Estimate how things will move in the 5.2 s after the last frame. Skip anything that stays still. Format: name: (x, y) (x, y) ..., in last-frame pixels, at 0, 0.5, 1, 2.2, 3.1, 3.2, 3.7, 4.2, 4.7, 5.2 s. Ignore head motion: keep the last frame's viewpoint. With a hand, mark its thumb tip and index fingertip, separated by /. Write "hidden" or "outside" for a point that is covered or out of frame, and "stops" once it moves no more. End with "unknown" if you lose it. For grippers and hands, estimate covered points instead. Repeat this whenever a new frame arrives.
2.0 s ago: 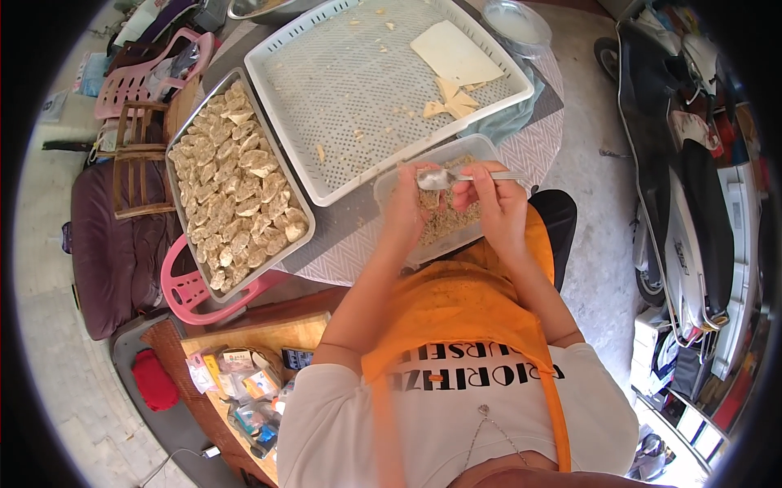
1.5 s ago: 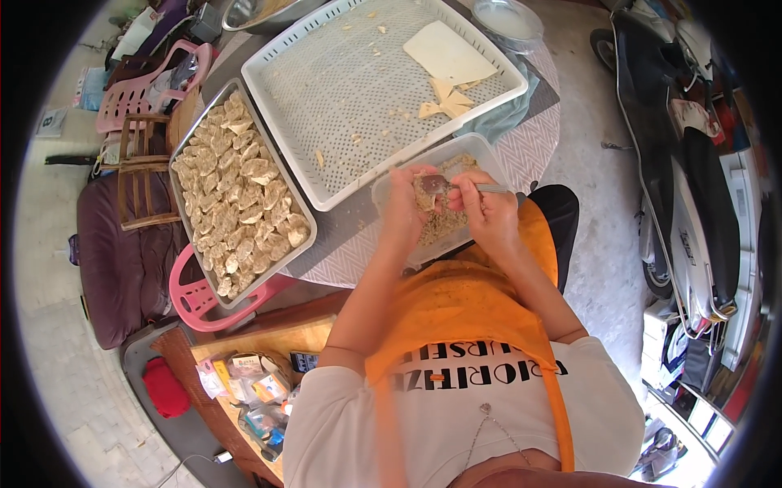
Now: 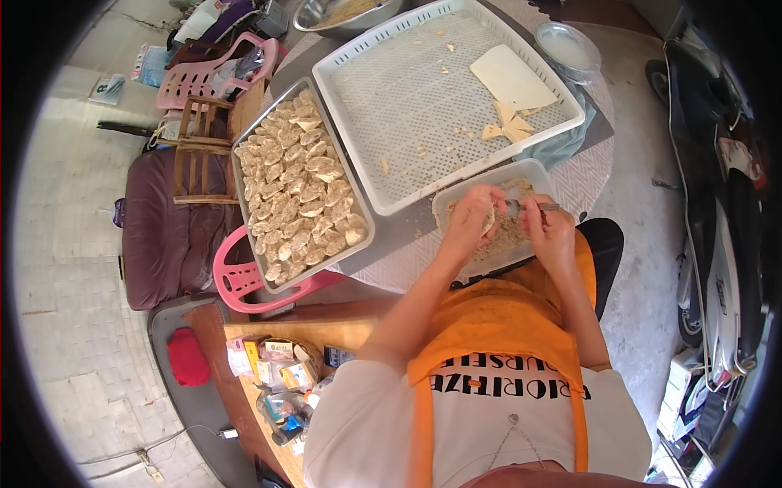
metal spoon: (527, 207) (521, 208) (517, 211) (516, 213) (563, 198) (565, 197) (538, 213) (540, 221) (511, 220) (504, 184)
clear plastic tub of filling: (496, 220) (496, 220) (496, 220) (496, 220) (556, 213) (557, 214) (512, 205) (506, 212) stops
tofu wedge: (505, 112) (505, 112) (505, 112) (505, 112) (504, 118) (495, 115) (460, 124) (493, 196) (500, 205) (460, 193)
left hand: (481, 189)/(494, 213) (472, 191)/(484, 220) (472, 191)/(484, 210) (340, 97)/(342, 93) (493, 117)/(503, 114) (487, 114)/(494, 108) (458, 121)/(468, 110) (489, 198)/(500, 170) (497, 208)/(516, 188) (459, 192)/(467, 178)
right hand: (529, 204)/(527, 206) (528, 204)/(526, 207) (530, 208)/(528, 209) (521, 213)/(523, 213) (568, 213)/(571, 204) (563, 220)/(563, 212) (536, 227)/(535, 223) (550, 226)/(547, 221) (516, 225)/(514, 220) (502, 180)/(501, 188)

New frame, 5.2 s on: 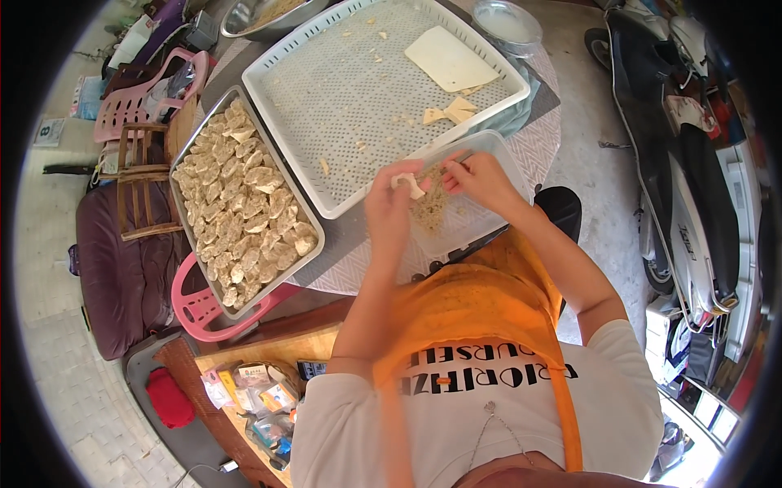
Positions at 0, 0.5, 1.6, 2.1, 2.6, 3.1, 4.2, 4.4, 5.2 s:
metal spoon: (452, 167) (484, 171) (508, 176) (482, 181) (474, 176) (477, 179) (490, 178) (491, 179) (510, 173)
tofu wedge: (408, 184) (413, 180) (446, 180) (449, 186) (449, 188) (444, 182) (453, 195) (454, 183) (470, 177)
left hand: (407, 183)/(413, 167) (413, 185)/(425, 163) (447, 178)/(456, 169) (426, 162)/(457, 172) (419, 155)/(455, 168) (413, 155)/(453, 164) (446, 173)/(458, 189) (446, 172)/(453, 202) (462, 183)/(463, 165)
right hand: (450, 164)/(449, 172) (491, 163)/(477, 170) (518, 166)/(508, 172) (499, 173)/(487, 180) (484, 173)/(474, 176) (492, 168)/(479, 172) (493, 174)/(491, 185) (492, 175)/(490, 184) (522, 163)/(508, 169)

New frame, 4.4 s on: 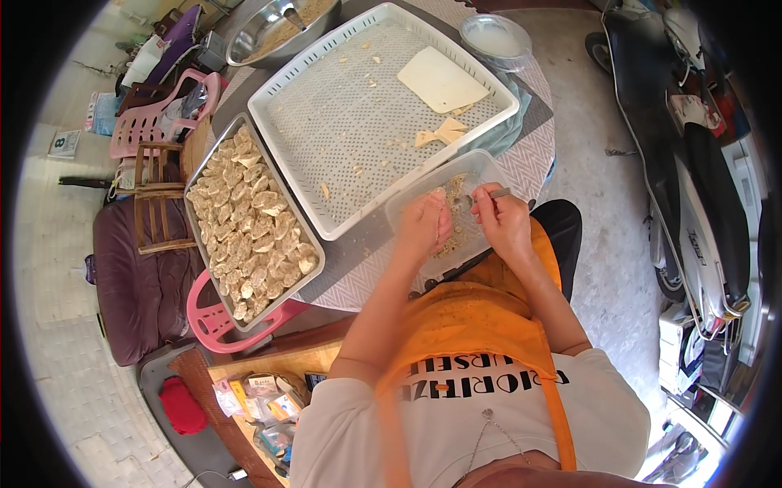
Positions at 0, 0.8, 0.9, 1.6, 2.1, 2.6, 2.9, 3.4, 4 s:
metal spoon: (480, 198) (499, 191) (499, 189) (480, 195) (479, 195) (480, 194) (493, 189) (473, 203) (486, 196)
left hand: (436, 193)/(444, 222) (450, 204)/(451, 186) (451, 206)/(451, 190) (432, 191)/(439, 219) (441, 193)/(456, 203) (435, 193)/(443, 214) (415, 180)/(450, 186) (410, 183)/(448, 190) (418, 183)/(446, 191)
right hand: (481, 194)/(480, 203) (510, 180)/(497, 187) (512, 178)/(499, 186) (479, 193)/(478, 198) (479, 195)/(481, 206) (482, 193)/(482, 203) (513, 184)/(499, 186) (472, 204)/(470, 204) (498, 191)/(488, 193)

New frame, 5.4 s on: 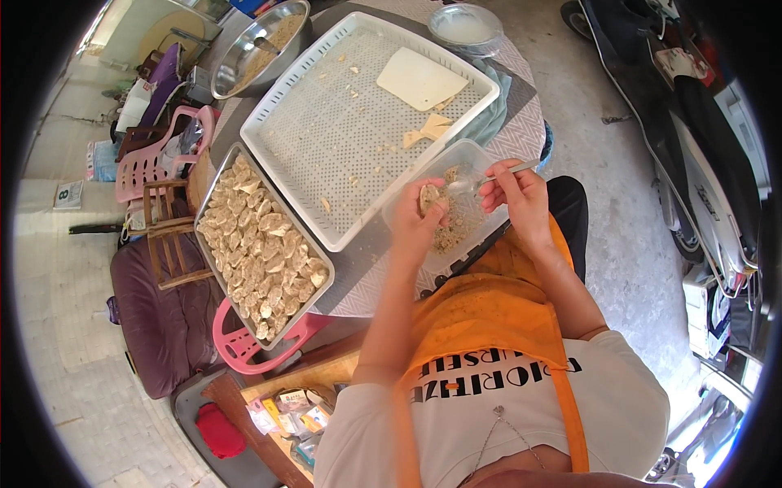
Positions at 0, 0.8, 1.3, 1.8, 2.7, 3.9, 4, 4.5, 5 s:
metal spoon: (489, 179) (472, 190) hidden hidden hidden hidden hidden hidden hidden
tofu wedge: (429, 199) (436, 213) hidden hidden (410, 199) (415, 205) (413, 202) (425, 206) (439, 210)
left hand: (441, 198)/(440, 188) (429, 185)/(443, 202) (420, 202)/(425, 213) (385, 185)/(404, 210) (383, 187)/(408, 185) (398, 184)/(410, 180) (399, 184)/(411, 184) (392, 195)/(403, 212) (401, 187)/(425, 193)
right hand: (501, 169)/(490, 175) (475, 193)/(478, 192) (463, 202)/(470, 204) (448, 203)/(452, 194) (447, 204)/(454, 195) (446, 205)/(453, 196) (447, 205)/(453, 195) (446, 206)/(449, 201) (462, 201)/(468, 202)

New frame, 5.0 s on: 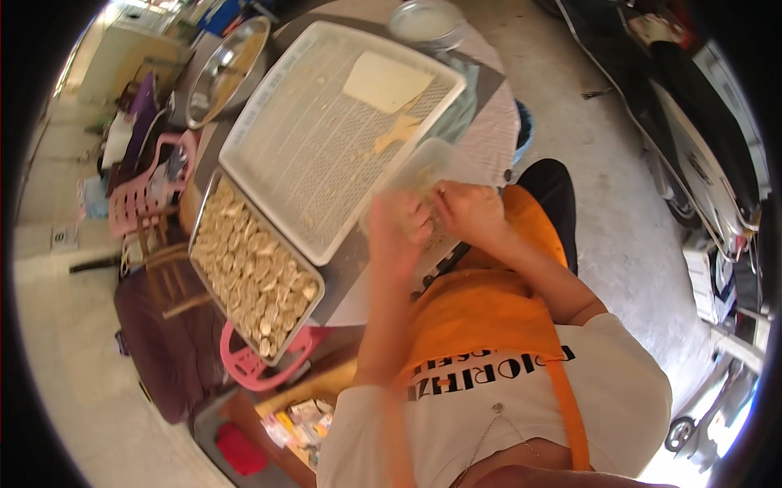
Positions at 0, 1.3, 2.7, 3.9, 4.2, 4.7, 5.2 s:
metal spoon: hidden (445, 209) (461, 187) (461, 197) (463, 194) (447, 204) (461, 194)
tofu wedge: (413, 216) (413, 216) (410, 222) (200, 259) hidden hidden hidden
tofu wedge: (382, 143) (382, 143) (382, 143) (382, 143) (382, 143) (382, 143) (348, 153)
left hand: (373, 198)/(396, 201) (390, 199)/(404, 201) (396, 200)/(417, 193) (207, 259)/(201, 259) (205, 243)/(207, 243) (359, 151)/(360, 138) (350, 163)/(351, 150)
right hand: (437, 202)/(443, 202) (454, 195)/(446, 204) (476, 172)/(467, 179) (459, 188)/(461, 190) (461, 189)/(464, 191) (447, 200)/(449, 200) (465, 189)/(462, 195)

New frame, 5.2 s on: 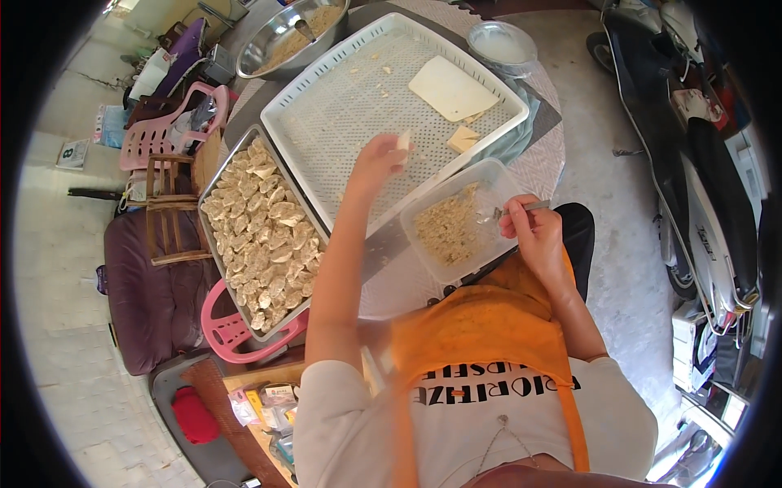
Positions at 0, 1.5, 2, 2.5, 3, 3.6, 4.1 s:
metal spoon: (508, 211) (489, 183) (461, 212) (462, 201) (484, 200) (498, 193) (449, 252)
tofu wedge: (403, 143) (409, 210) (410, 214) (401, 205) (457, 210) (443, 211) (443, 218)
left hand: (402, 153)/(405, 141) (419, 208)/(425, 195) (414, 215)/(422, 195) (405, 206)/(413, 181) (455, 209)/(469, 197) (445, 207)/(452, 200) (432, 189)/(445, 208)
right hand: (513, 208)/(508, 212) (487, 186)/(487, 183) (457, 205)/(462, 216) (468, 194)/(457, 204) (476, 204)/(473, 205) (502, 189)/(502, 189) (482, 196)/(472, 190)

